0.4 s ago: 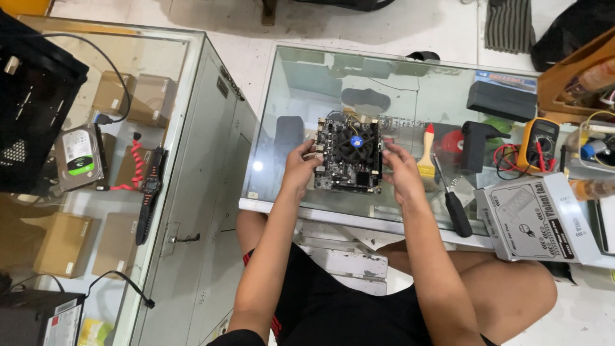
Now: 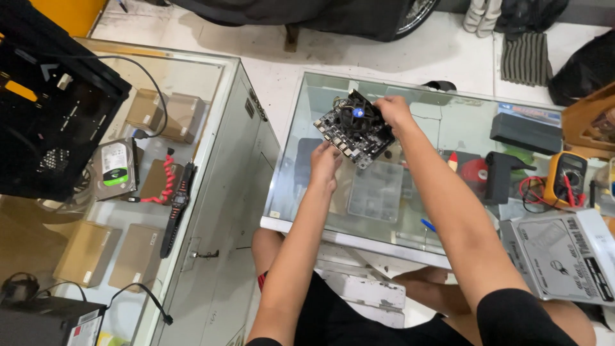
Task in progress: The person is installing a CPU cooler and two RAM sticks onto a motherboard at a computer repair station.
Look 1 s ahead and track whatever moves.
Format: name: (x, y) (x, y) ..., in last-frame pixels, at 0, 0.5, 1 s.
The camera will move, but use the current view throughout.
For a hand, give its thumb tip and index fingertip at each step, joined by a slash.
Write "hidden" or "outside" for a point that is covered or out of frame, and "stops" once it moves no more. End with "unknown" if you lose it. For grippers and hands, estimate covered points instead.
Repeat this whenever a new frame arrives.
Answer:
black motherboard with CPU cooler fan: (356, 129) (346, 107) (331, 105)
left hand: (339, 152)/(329, 142) (346, 139)/(340, 131) (144, 156)/(101, 156)
right hand: (371, 103)/(374, 102) (348, 77)/(345, 72) (404, 122)/(402, 109)

